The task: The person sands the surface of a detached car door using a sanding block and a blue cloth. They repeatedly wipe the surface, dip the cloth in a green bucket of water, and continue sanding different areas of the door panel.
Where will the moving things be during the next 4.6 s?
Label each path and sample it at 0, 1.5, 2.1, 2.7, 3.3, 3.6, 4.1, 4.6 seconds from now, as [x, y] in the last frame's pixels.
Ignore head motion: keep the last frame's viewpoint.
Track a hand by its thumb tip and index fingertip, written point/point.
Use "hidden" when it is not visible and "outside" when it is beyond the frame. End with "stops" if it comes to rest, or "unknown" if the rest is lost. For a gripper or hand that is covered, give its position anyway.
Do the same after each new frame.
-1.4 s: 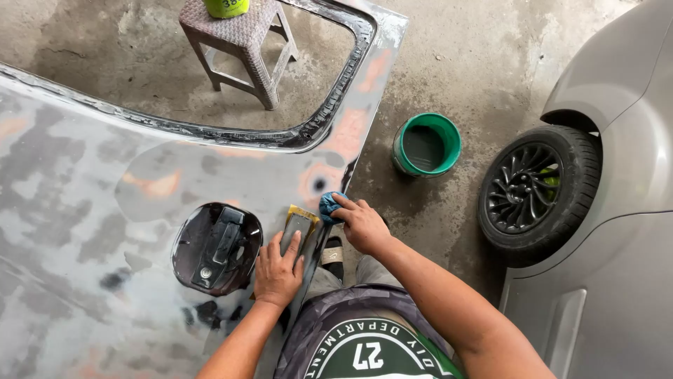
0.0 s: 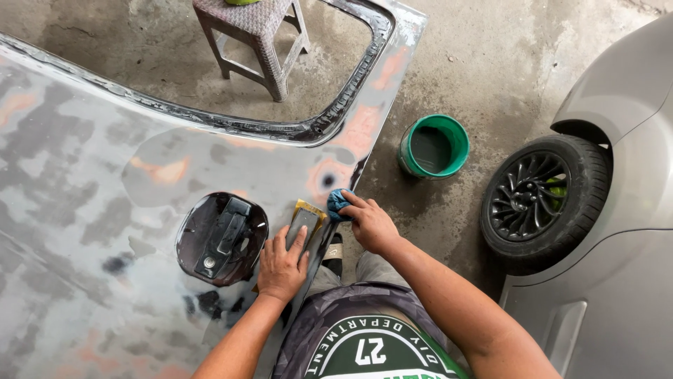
grey and yellow sanding block: [302, 230] [373, 105] [384, 91] [394, 103] [382, 99] [349, 76] [329, 181] [285, 224]
blue cloth: [338, 204] [417, 115] [424, 113] [427, 121] [418, 125] [395, 112] [377, 80] [316, 194]
left hand: [305, 254]/[304, 227] [373, 129]/[376, 102] [385, 114]/[387, 88] [391, 127]/[397, 102] [380, 125]/[385, 100] [352, 100]/[352, 75] [332, 207]/[331, 176] [294, 249]/[288, 221]
right hand: [357, 225]/[342, 215] [423, 127]/[418, 113] [430, 126]/[425, 111] [432, 132]/[427, 118] [424, 138]/[418, 123] [404, 126]/[398, 111] [377, 104]/[374, 84] [329, 216]/[316, 198]

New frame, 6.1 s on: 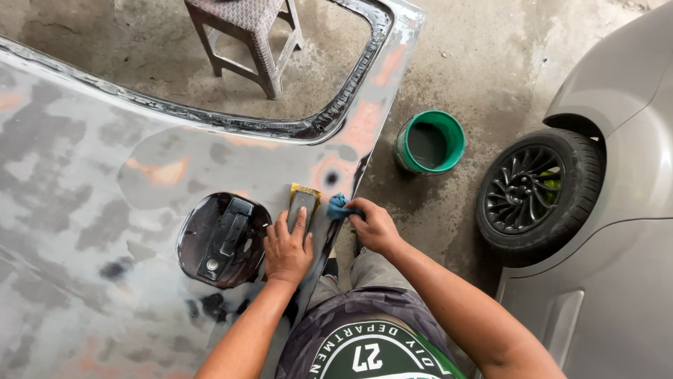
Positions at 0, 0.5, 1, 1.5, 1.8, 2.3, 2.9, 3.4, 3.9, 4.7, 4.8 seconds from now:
grey and yellow sanding block: [301, 213] [302, 212] [302, 211] [304, 211] [304, 214] [303, 216] [344, 126] [349, 118] [362, 131] [388, 66] [392, 58]
blue cloth: [339, 207] [363, 188] [343, 157] [331, 156] [338, 161] [343, 181] [371, 111] [375, 107] [404, 115] [413, 123] [413, 124]
left hand: [308, 235]/[302, 209] [309, 236]/[304, 207] [309, 235]/[303, 209] [309, 237]/[305, 210] [308, 242]/[304, 215] [309, 244]/[303, 217] [345, 151]/[348, 125] [349, 143]/[351, 117] [363, 155]/[367, 128] [387, 90]/[390, 64] [390, 84]/[393, 56]
right hand: [351, 219]/[345, 209] [378, 183]/[375, 177] [368, 146]/[364, 137] [325, 185]/[326, 156] [345, 185]/[334, 163] [352, 213]/[332, 195] [379, 138]/[369, 120] [384, 126]/[375, 111] [413, 114]/[411, 102] [420, 123]/[416, 111] [419, 124]/[415, 112]

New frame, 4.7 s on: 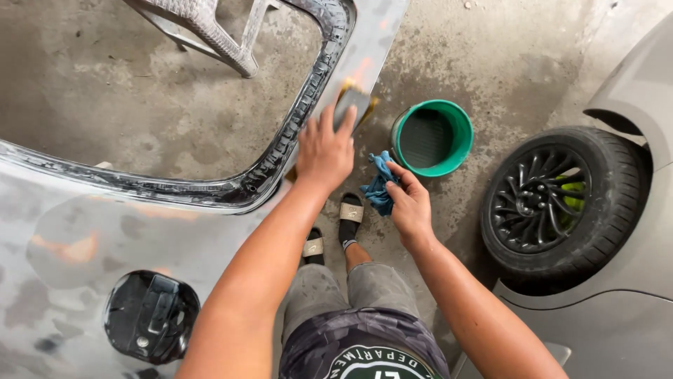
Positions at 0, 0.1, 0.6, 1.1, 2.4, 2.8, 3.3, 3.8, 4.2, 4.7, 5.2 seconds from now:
grey and yellow sanding block: [348, 112] [353, 102] [335, 116] [297, 234] [290, 228] [285, 255] [288, 260] [280, 251] [269, 255] [265, 255] [268, 247]
blue cloth: [380, 183] [380, 183] [378, 195] [372, 202] [338, 216] [336, 215] [335, 194] [320, 157] [317, 165] [317, 165] [317, 160]
left hand: [348, 141]/[351, 109] [350, 135]/[354, 100] [338, 145]/[339, 111] [294, 265]/[298, 235] [292, 254]/[293, 226] [284, 284]/[289, 254] [287, 287]/[291, 257] [278, 278]/[283, 251] [267, 287]/[270, 258] [266, 285]/[269, 255] [271, 276]/[274, 246]
right hand: [387, 185]/[386, 165] [386, 186]/[385, 166] [385, 199]/[382, 180] [380, 202]/[380, 182] [348, 213]/[348, 190] [346, 212]/[346, 190] [348, 189]/[349, 163] [320, 194]/[322, 167] [319, 194]/[318, 167] stops

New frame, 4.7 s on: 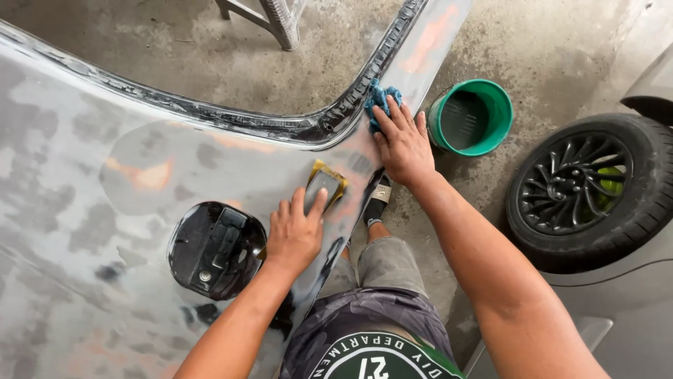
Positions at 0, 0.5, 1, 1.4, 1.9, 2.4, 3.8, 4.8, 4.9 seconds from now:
grey and yellow sanding block: [321, 191] [325, 183] [347, 187] [347, 194] [354, 181] [354, 165] [281, 232] [251, 261] [258, 258]
blue cloth: [381, 103] [383, 96] [382, 102] [380, 105] [381, 103] [381, 104] [375, 110] [280, 228] [301, 227]
left hand: [319, 221]/[325, 190] [325, 213]/[331, 182] [344, 213]/[351, 183] [345, 222]/[353, 192] [348, 209]/[356, 180] [351, 193]/[358, 163] [286, 262]/[283, 231] [262, 287]/[252, 257] [265, 286]/[259, 258]
right hand: [378, 134]/[377, 106] [378, 133]/[377, 105] [379, 134]/[376, 107] [379, 136]/[374, 110] [378, 135]/[373, 109] [379, 136]/[373, 110] [370, 136]/[369, 111] [312, 253]/[285, 238] [334, 246]/[310, 230]

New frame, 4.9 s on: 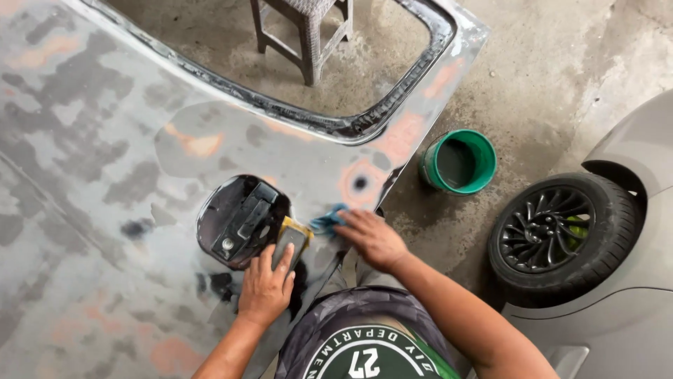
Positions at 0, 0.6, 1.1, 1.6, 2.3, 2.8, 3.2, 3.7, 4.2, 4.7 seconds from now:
grey and yellow sanding block: [289, 245] [364, 186] [386, 227] [437, 214] [468, 157] [447, 156] [454, 154] [494, 168] [509, 163] [539, 167]
blue cloth: [329, 220] [438, 211] [480, 203] [511, 187] [492, 120] [453, 151] [494, 138] [515, 136] [555, 158] [557, 144]
left hand: [292, 274]/[291, 244] [359, 211]/[368, 185] [399, 219]/[393, 195] [449, 203]/[432, 185] [473, 147]/[464, 142] [448, 148]/[443, 144] [457, 145]/[451, 142] [499, 155]/[495, 155] [515, 148]/[508, 144] [550, 146]/[545, 141]
right hand: [356, 241]/[337, 224] [443, 224]/[444, 207] [501, 207]/[502, 198] [527, 186]/[522, 182] [498, 160]/[502, 154] [444, 160]/[449, 148] [487, 158]/[489, 157] [513, 132]/[511, 137] [554, 150]/[543, 155] [566, 136]/[555, 137]

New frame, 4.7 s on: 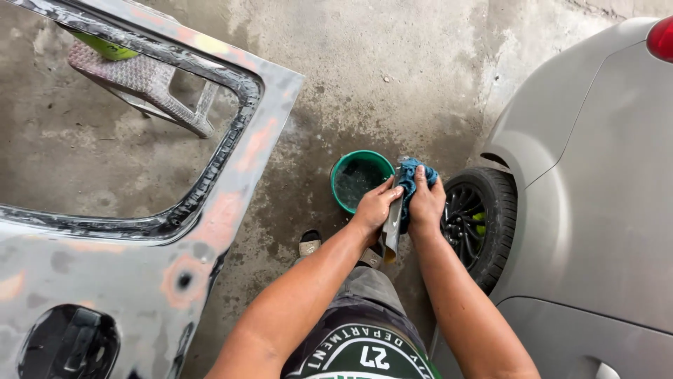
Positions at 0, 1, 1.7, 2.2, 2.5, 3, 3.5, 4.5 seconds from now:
grey and yellow sanding block: [396, 211] [169, 348] outside outside outside outside outside outside
blue cloth: [414, 179] [167, 259] [163, 323] [184, 282] [170, 290] outside outside outside
left hand: [399, 187]/[403, 176] [164, 338]/[142, 325] outside outside outside outside outside outside
right hand: [422, 168]/[415, 169] [163, 272]/[154, 264] [150, 374]/[131, 342] [180, 305]/[160, 285] [157, 317]/[147, 289] outside outside outside

